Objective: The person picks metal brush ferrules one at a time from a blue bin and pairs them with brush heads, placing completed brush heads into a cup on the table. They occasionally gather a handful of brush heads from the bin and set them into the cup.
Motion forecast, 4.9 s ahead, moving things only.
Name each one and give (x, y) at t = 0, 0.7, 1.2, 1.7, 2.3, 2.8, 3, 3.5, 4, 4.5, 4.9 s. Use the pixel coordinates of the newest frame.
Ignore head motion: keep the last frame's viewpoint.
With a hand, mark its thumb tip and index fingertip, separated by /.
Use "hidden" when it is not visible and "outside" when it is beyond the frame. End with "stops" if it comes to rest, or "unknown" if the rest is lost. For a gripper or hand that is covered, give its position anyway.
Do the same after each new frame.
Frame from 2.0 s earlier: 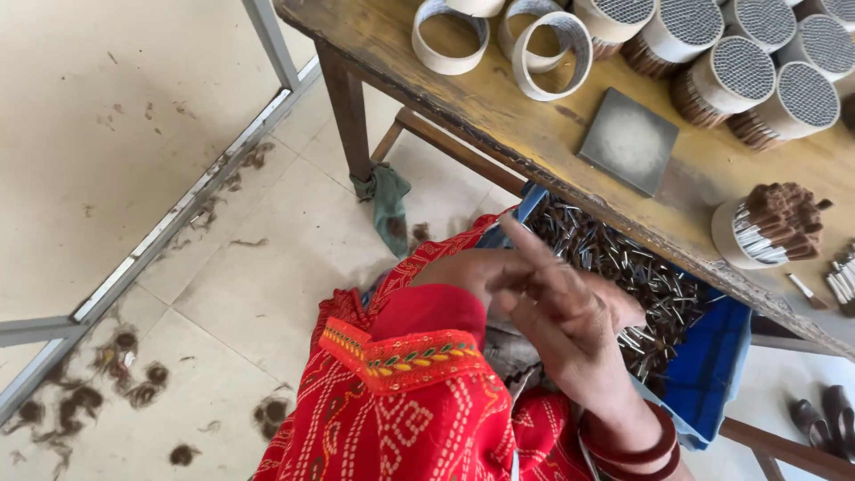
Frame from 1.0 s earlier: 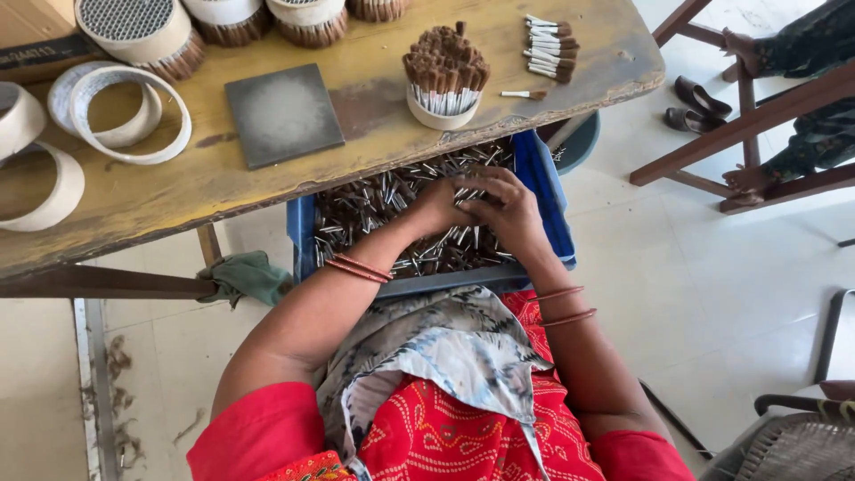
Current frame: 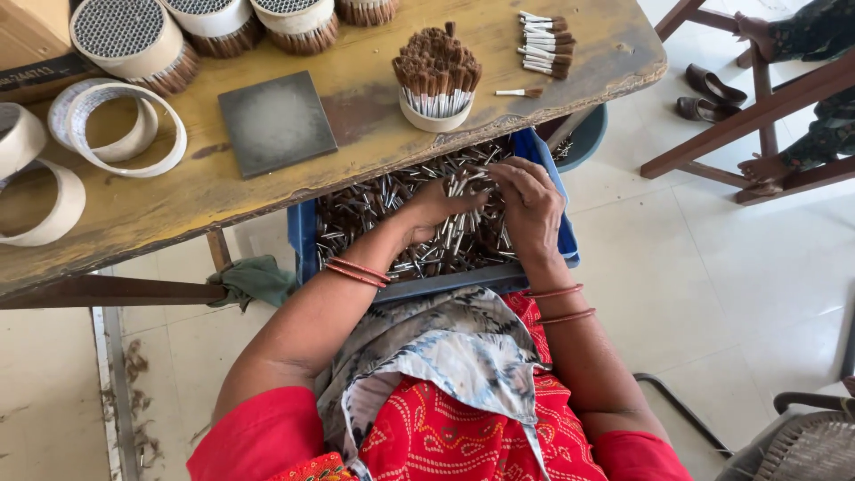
handful of brush heads: (464, 198) (459, 181) (458, 181) (454, 177) (449, 190) (448, 202) (441, 204) (444, 191) (448, 182) (452, 179) (454, 189)
left hand: (485, 200)/(488, 183) (454, 195)/(465, 191) (473, 211)/(463, 177) (472, 197)/(458, 165) (461, 167)/(463, 160) (469, 193)/(466, 179) (460, 181)/(458, 169) (453, 157)/(459, 163) (463, 166)/(471, 162) (471, 202)/(460, 181) (464, 182)/(467, 167)
right hand: (493, 179)/(488, 166) (444, 200)/(441, 184) (461, 201)/(457, 187) (466, 192)/(467, 173) (471, 188)/(473, 164) (476, 189)/(471, 177) (447, 212)/(455, 177) (443, 231)/(432, 196) (450, 211)/(451, 192) (468, 186)/(473, 161) (441, 216)/(456, 173)

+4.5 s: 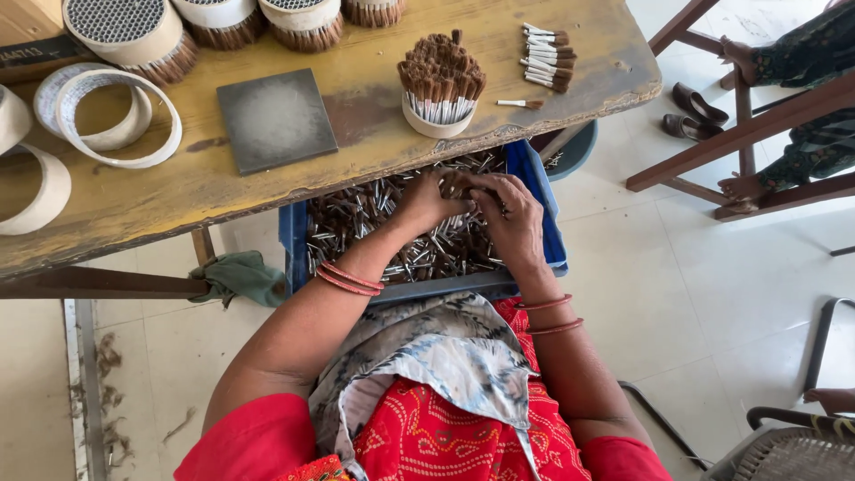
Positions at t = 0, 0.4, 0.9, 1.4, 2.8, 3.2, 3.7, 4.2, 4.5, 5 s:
handful of brush heads: (454, 187) (457, 197) (451, 189) (457, 190) (452, 189) (450, 187) (450, 207) (447, 197) (442, 189) (459, 211)
left hand: (472, 211)/(462, 189) (468, 191)/(471, 176) (469, 195)/(460, 184) (475, 204)/(472, 179) (472, 195)/(466, 176) (469, 198)/(465, 179) (469, 224)/(479, 193) (458, 181)/(458, 174) (454, 173)/(459, 178) (481, 218)/(493, 187)
right hand: (473, 194)/(479, 171) (445, 223)/(463, 182) (465, 207)/(458, 192) (488, 187)/(491, 172) (485, 187)/(488, 175) (476, 201)/(477, 188) (436, 237)/(442, 170) (466, 214)/(452, 185) (454, 224)/(443, 211) (441, 235)/(455, 168)

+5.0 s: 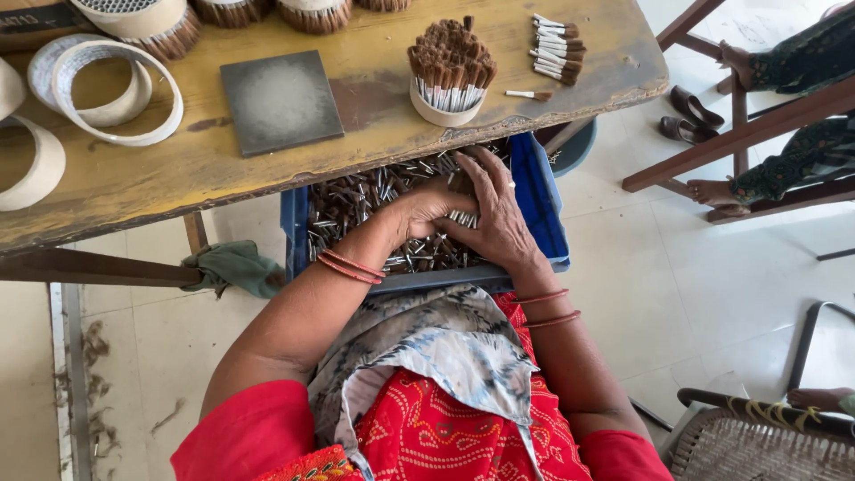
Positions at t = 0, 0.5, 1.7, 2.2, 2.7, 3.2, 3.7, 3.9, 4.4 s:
handful of brush heads: (461, 203) (450, 181) (455, 179) (450, 178) (456, 178) (452, 177) (456, 193) (457, 193) (456, 180)
left hand: (482, 211)/(494, 180) (466, 185)/(467, 175) (455, 188)/(452, 184) (467, 184)/(462, 165) (469, 166)/(472, 165) (471, 182)/(467, 165) (473, 203)/(479, 182) (473, 196)/(479, 170) (462, 171)/(472, 163)
right hand: (442, 227)/(459, 159) (473, 193)/(479, 180) (453, 199)/(452, 183) (465, 192)/(471, 179) (480, 186)/(486, 177) (493, 178)/(495, 167) (442, 221)/(458, 153) (441, 221)/(456, 152) (452, 212)/(441, 203)

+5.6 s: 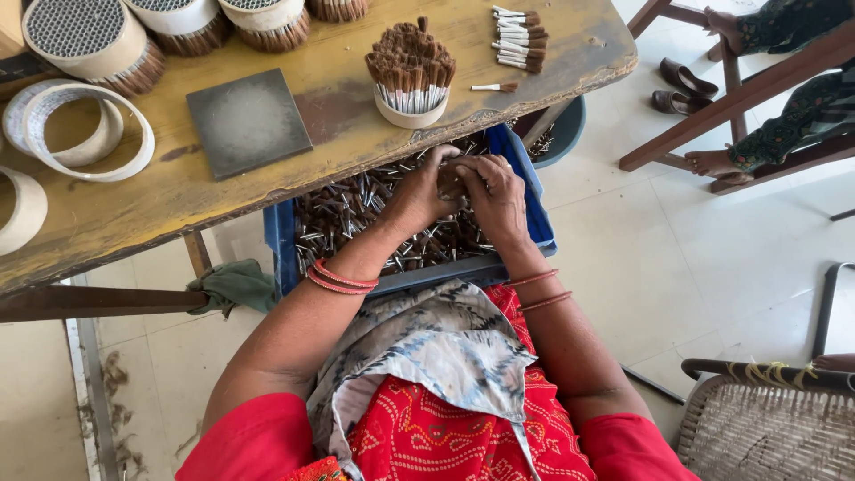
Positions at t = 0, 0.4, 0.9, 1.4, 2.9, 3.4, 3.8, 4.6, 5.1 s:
handful of brush heads: (450, 180) (447, 180) (443, 184) (432, 177) (446, 197) (462, 195) (440, 174) (442, 172) (436, 150)
left hand: (462, 202)/(454, 150) (455, 197)/(449, 173) (460, 196)/(461, 180) (450, 170)/(451, 158) (463, 213)/(472, 182) (478, 208)/(473, 164) (453, 172)/(462, 167) (452, 192)/(443, 158) (458, 175)/(454, 87)
right hand: (462, 171)/(459, 161) (451, 188)/(450, 169) (451, 194)/(444, 180) (444, 200)/(450, 172) (430, 225)/(439, 155) (473, 172)/(471, 167) (440, 198)/(456, 166) (457, 204)/(472, 158) (456, 165)/(448, 136)

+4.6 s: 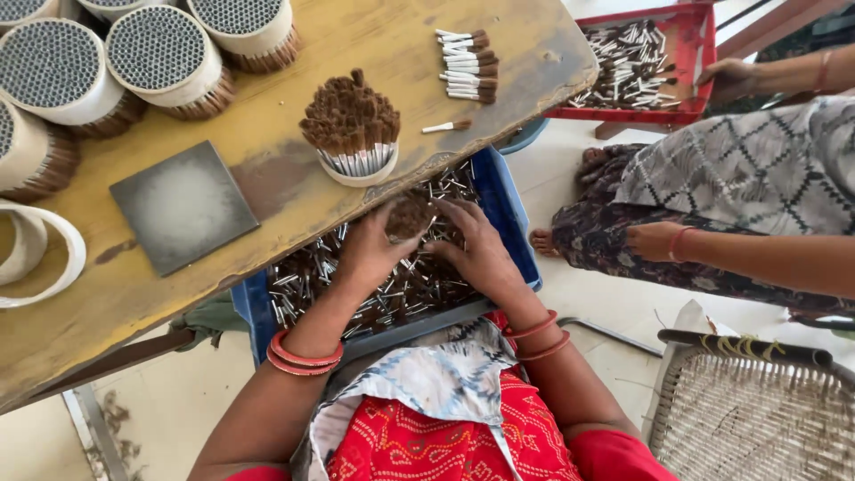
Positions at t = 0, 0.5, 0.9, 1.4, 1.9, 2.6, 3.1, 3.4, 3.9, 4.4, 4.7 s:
handful of brush heads: (409, 218) (395, 229) (250, 162) (273, 141) (242, 147) (251, 172) (270, 148) (255, 154) (292, 165) (336, 178) (330, 143)
left hand: (421, 237)/(408, 201) (421, 255)/(404, 167) (276, 153)/(264, 121) (295, 132)/(299, 125) (282, 141)/(276, 122) (283, 152)/(287, 128) (292, 133)/(299, 140) (276, 138)/(284, 118) (291, 162)/(251, 122) (376, 196)/(244, 68) (375, 163)/(277, 63)
right hand: (428, 255)/(437, 205) (418, 238)/(405, 209) (340, 151)/(331, 122) (341, 154)/(336, 132) (304, 193)/(265, 79) (323, 151)/(317, 126) (350, 159)/(336, 140) (334, 153)/(318, 99) (261, 218)/(228, 181) (360, 158)/(338, 154) (355, 133)/(328, 129)

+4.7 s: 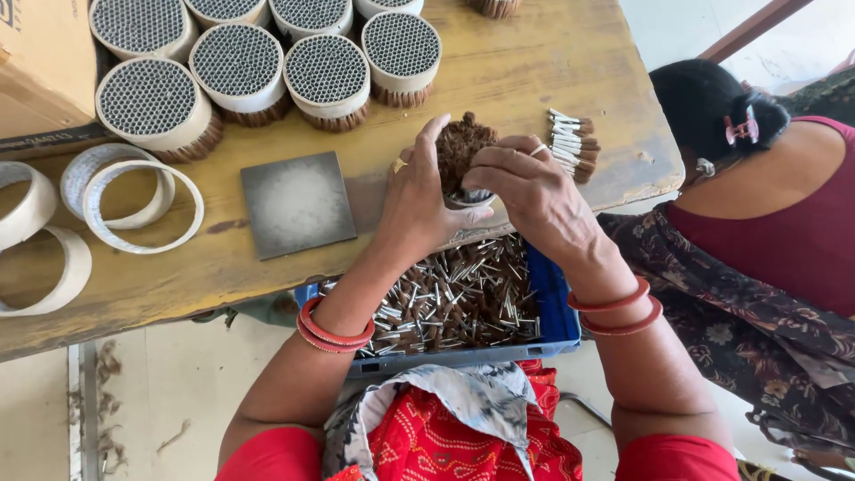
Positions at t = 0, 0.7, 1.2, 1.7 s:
small row of brush heads: (572, 144) (572, 144) (572, 144) (550, 140)
left hand: (488, 212)/(440, 114) (498, 210)/(438, 113) (493, 213)/(441, 107) (470, 189)/(420, 118)
right hand: (493, 188)/(474, 179) (482, 198)/(483, 151) (567, 179)/(575, 107) (579, 143)/(568, 128)

